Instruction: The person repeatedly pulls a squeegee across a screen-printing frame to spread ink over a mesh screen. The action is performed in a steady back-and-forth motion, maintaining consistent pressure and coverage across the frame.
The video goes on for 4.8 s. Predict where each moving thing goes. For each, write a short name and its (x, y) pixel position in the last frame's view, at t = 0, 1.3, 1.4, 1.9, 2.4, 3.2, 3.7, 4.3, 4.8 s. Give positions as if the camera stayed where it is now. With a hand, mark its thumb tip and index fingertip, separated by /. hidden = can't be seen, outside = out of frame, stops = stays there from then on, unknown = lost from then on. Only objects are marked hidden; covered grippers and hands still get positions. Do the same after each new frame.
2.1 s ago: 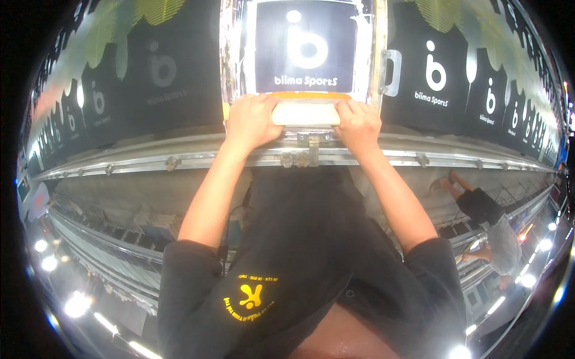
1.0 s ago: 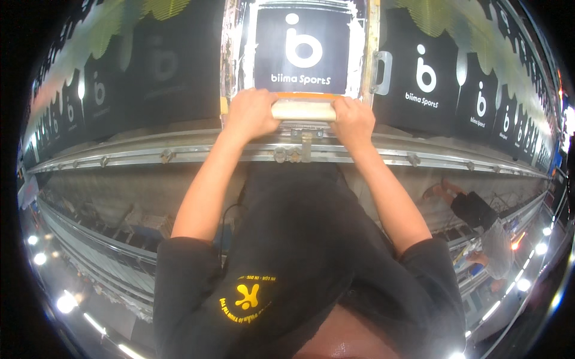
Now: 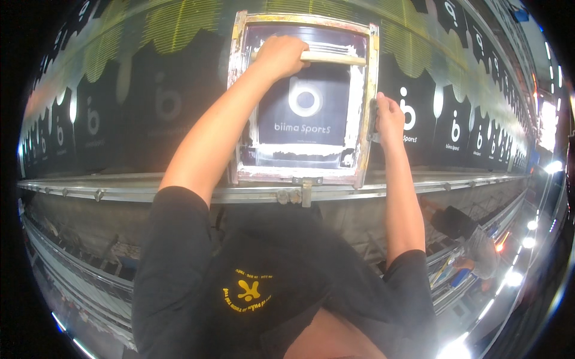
wooden squeegee with orange blade: (310, 57) (138, 139) (127, 130) (118, 132) (137, 87) (171, 54) (171, 131) (172, 47) (171, 114)
screen-printing frame with logo mesh: (305, 97) (169, 98) (172, 102) (171, 106) (173, 102) (162, 104) stops
left hand: (305, 65)/(303, 57) (139, 151)/(137, 143) (129, 140)/(127, 138) (123, 128)/(119, 132) (141, 95)/(136, 98) (158, 65)/(150, 62) (158, 141)/(152, 131) (160, 62)/(152, 58) (159, 124)/(149, 117)
right hand: (379, 94)/(377, 98) (240, 85)/(251, 84) (238, 87)/(252, 85) (231, 88)/(248, 83) (229, 90)/(248, 84) (188, 59)/(207, 36) (192, 132)/(190, 128) (188, 52)/(204, 44) (193, 116)/(196, 110)

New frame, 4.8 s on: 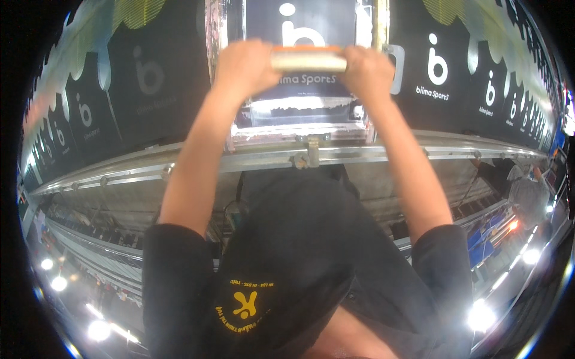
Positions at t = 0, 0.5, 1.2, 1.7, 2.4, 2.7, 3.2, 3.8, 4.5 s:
wooden squeegee with orange blade: (305, 60) (308, 38) (307, 82) (304, 103) (307, 56) (305, 118) (218, 108) (208, 81) (185, 103)
screen-printing frame with logo mesh: (300, 47) (300, 47) (300, 47) (297, 45) (306, 47) (300, 46) (199, 45) (200, 37) (201, 46)
left hand: (286, 71)/(264, 61) (287, 56)/(265, 49) (279, 95)/(266, 84) (293, 112)/(300, 100) (294, 66)/(301, 47) (289, 130)/(301, 109) (207, 111)/(210, 107) (210, 87)/(210, 86) (169, 117)/(173, 110)
right hand: (335, 65)/(345, 60) (331, 51)/(354, 44) (338, 83)/(345, 81) (394, 53)/(403, 51) (406, 37)/(403, 42) (414, 26)/(414, 27) (305, 16)/(310, 16) outside outside

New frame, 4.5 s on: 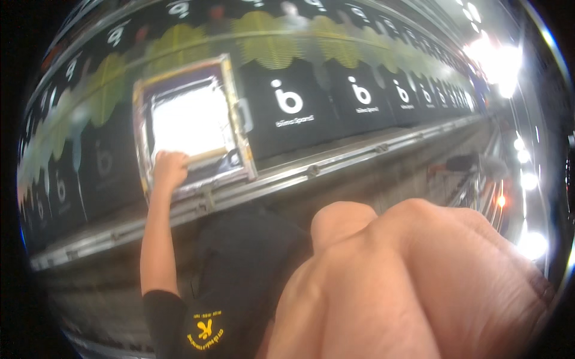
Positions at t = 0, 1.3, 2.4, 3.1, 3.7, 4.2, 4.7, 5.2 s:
wooden squeegee with orange blade: (190, 161) (190, 159) (188, 86) (194, 148) (189, 90) (197, 159) (189, 88) (199, 162)
left hand: (176, 173)/(179, 168) (182, 166)/(186, 160) (179, 94)/(168, 94) (181, 159)/(172, 158) (179, 99)/(169, 100) (182, 168)/(177, 161) (180, 96)/(171, 95) (181, 172)/(179, 161)

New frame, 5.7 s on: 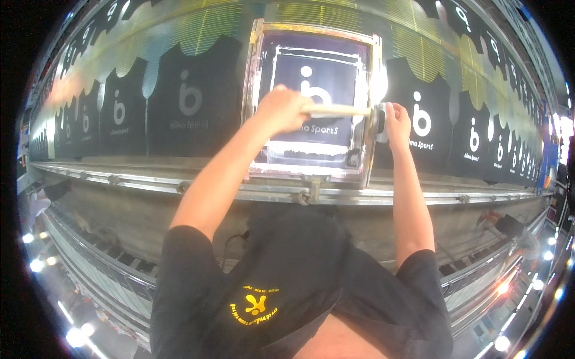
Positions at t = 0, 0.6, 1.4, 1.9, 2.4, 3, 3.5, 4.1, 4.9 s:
wooden squeegee with orange blade: (316, 110) (314, 114) (202, 153) (202, 68) (204, 55) (194, 151) (204, 59) (192, 149) (198, 83)
screen-printing frame with logo mesh: (314, 101) (318, 99) (206, 98) (204, 97) (188, 100) stops
left hand: (304, 118)/(306, 112) (300, 117)/(309, 105) (191, 164)/(199, 146) (189, 78)/(197, 70) (190, 65)/(182, 62) (180, 156)/(178, 145) (191, 69)/(183, 66) (175, 153)/(174, 146) (186, 92)/(180, 87)
right hand: (388, 105)/(391, 105) (393, 94)/(390, 97) (279, 85)/(281, 86) (262, 87)/(272, 90) (212, 57)/(229, 47) (211, 154)/(217, 147) (219, 64)/(233, 57) (216, 152)/(217, 149) (213, 88)/(225, 82)

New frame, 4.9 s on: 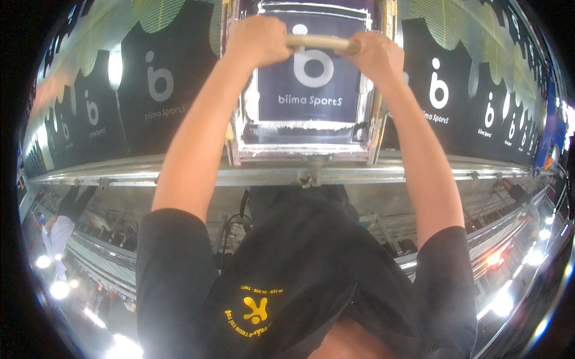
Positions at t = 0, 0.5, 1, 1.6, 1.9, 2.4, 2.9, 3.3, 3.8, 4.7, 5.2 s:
wooden squeegee with orange blade: (314, 42) (309, 128) (321, 13) (301, 138) (259, 132) (164, 142) (155, 42) (139, 44) (158, 154) (156, 123) (141, 81)
screen-printing frame with logo mesh: (310, 67) (310, 67) (311, 60) (303, 71) (251, 63) (154, 82) (159, 93) (147, 96) stops
left hand: (296, 51)/(279, 42) (301, 132)/(302, 123) (309, 22)/(307, 15) (288, 143)/(302, 128) (243, 142)/(256, 122) (153, 148)/(158, 131) (141, 57)/(144, 45) (129, 62)/(121, 58) (143, 161)/(139, 149) (141, 135)/(135, 123) (131, 101)/(129, 93)
right hand: (340, 53)/(353, 48) (383, 103)/(387, 96) (396, 66)/(395, 69) (411, 51)/(408, 52) (378, 38)/(376, 38) (233, 51)/(246, 46) (223, 67)/(245, 58) (163, 48)/(177, 34) (178, 153)/(180, 148) (182, 119)/(179, 110) (158, 88)/(171, 75)

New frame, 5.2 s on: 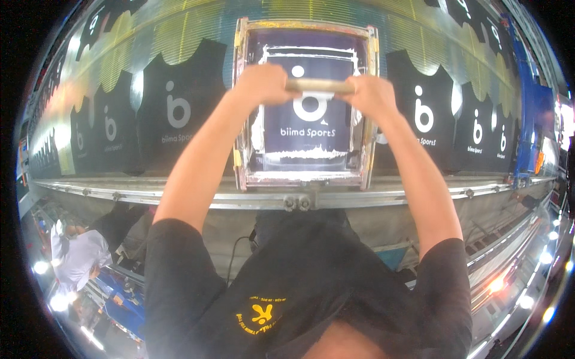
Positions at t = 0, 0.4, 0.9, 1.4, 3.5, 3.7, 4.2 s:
wooden squeegee with orange blade: (314, 86) (314, 63) (308, 158) (315, 104) (196, 167) (192, 162) (181, 169)
screen-printing frame with logo mesh: (307, 103) (307, 103) (307, 103) (309, 101) (216, 116) stops
left hand: (298, 99)/(283, 92) (298, 73)/(282, 66) (286, 164)/(285, 152) (304, 110)/(305, 106) (184, 175)/(192, 161) (181, 170)/(189, 156) (168, 174)/(178, 162)
right hand: (338, 98)/(349, 93) (334, 74)/(343, 67) (330, 163)/(340, 151) (384, 103)/(386, 104) (259, 117)/(283, 107) (312, 175)/(318, 164) (416, 244)/(412, 242)

